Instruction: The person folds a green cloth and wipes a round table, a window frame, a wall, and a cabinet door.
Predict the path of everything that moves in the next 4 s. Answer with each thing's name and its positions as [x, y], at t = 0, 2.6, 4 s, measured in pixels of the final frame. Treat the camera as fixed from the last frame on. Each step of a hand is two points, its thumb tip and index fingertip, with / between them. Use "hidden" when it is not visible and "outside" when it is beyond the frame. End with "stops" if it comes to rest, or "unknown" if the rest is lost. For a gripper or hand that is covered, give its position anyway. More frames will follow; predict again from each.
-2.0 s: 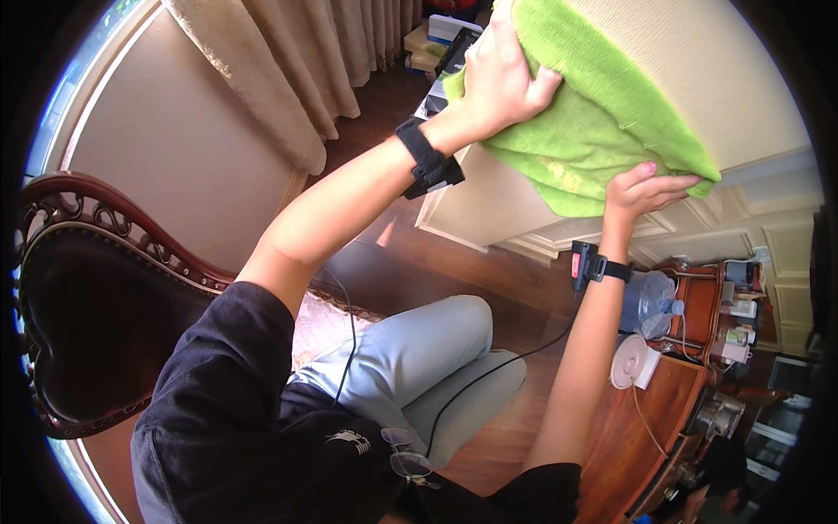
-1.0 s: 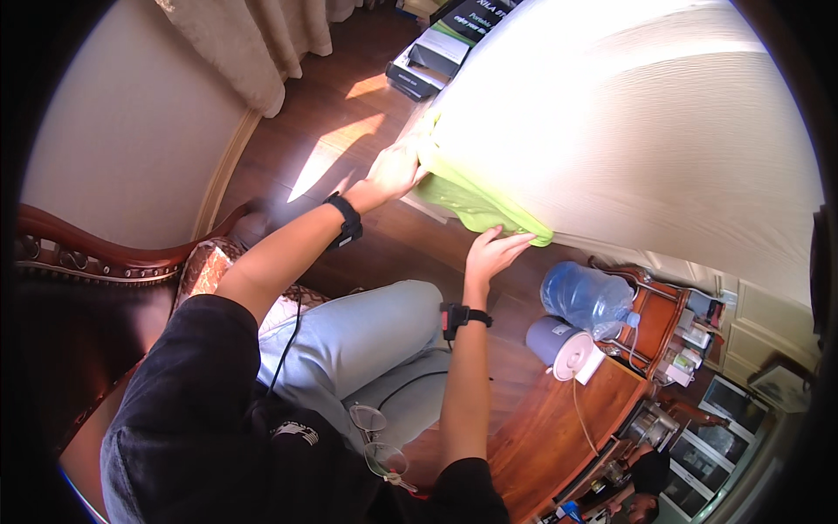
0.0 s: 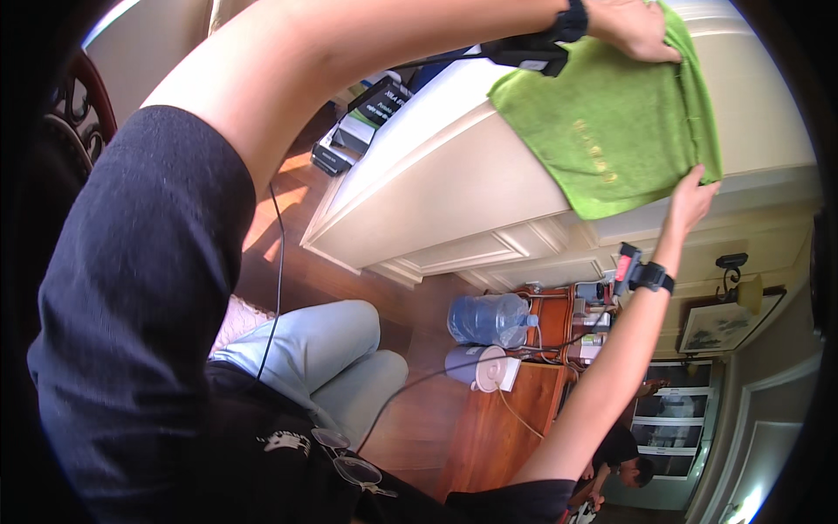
green cloth: [615, 124] [539, 130] [412, 211]
right hand: [700, 161]/[719, 180] [639, 167]/[656, 170] [461, 242]/[478, 243]

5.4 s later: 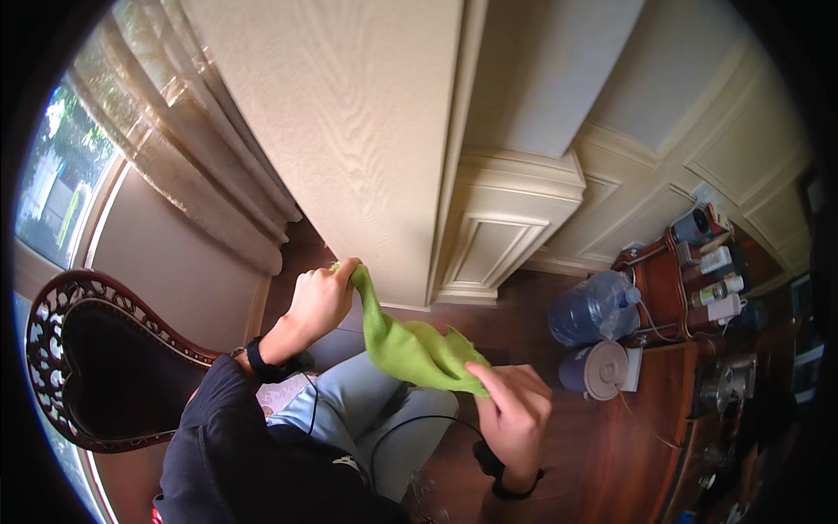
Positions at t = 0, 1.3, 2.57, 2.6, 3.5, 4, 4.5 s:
green cloth: [412, 350] hidden hidden hidden outside [530, 32] [543, 165]
right hand: [481, 386]/[472, 363] [795, 173]/[790, 163] unknown

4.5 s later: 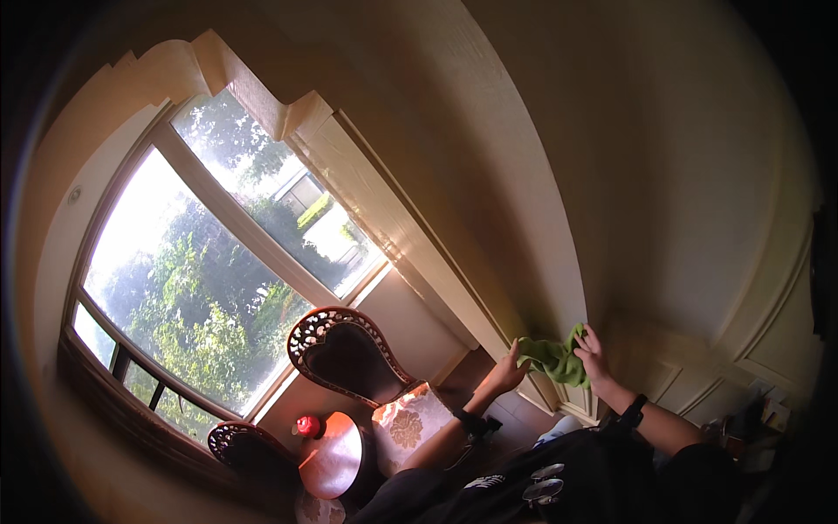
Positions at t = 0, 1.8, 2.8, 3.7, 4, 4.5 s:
green cloth: [555, 359] [402, 187] [472, 288] [513, 396] [545, 397] [580, 360]
left hand: [530, 360]/[516, 332] [362, 151]/[320, 148] [462, 290]/[450, 268] [485, 427]/[482, 408] [502, 401]/[493, 377] [559, 340]/[535, 332]
right hand: [576, 350]/[583, 323] [378, 109]/[388, 73] [476, 260]/[478, 231] [550, 395]/[543, 377] [608, 376]/[612, 354] [608, 320]/[613, 312]

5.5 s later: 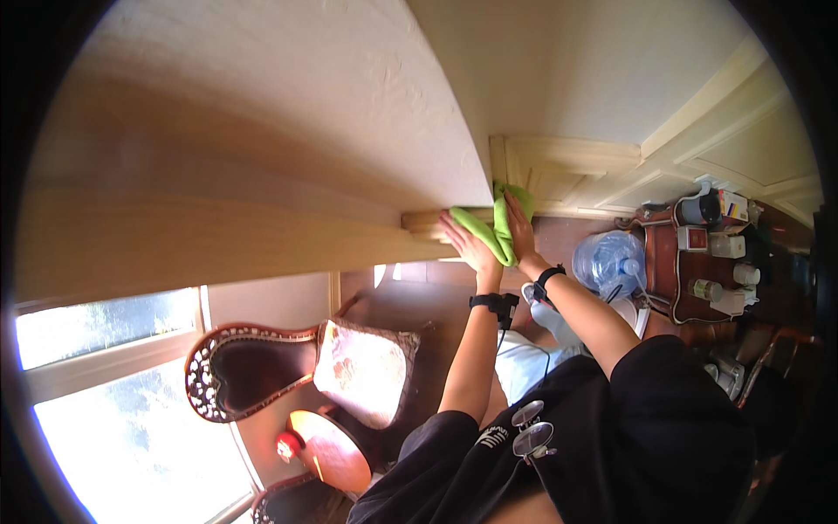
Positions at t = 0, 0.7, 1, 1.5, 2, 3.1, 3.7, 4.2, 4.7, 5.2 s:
green cloth: [498, 225] [543, 283] [593, 198] [571, 171] [486, 217] [503, 146] hidden hidden [431, 135] outside
left hand: [480, 225]/[452, 212] [507, 288]/[509, 285] [526, 217]/[514, 195] [573, 227]/[550, 190] [471, 243]/[430, 228] [406, 257]/[339, 230] unknown
right hand: [496, 217]/[498, 191] [585, 225]/[585, 223] [647, 184]/[657, 169] [567, 168]/[583, 145] [504, 195]/[502, 165] [602, 66]/[612, 14] unknown

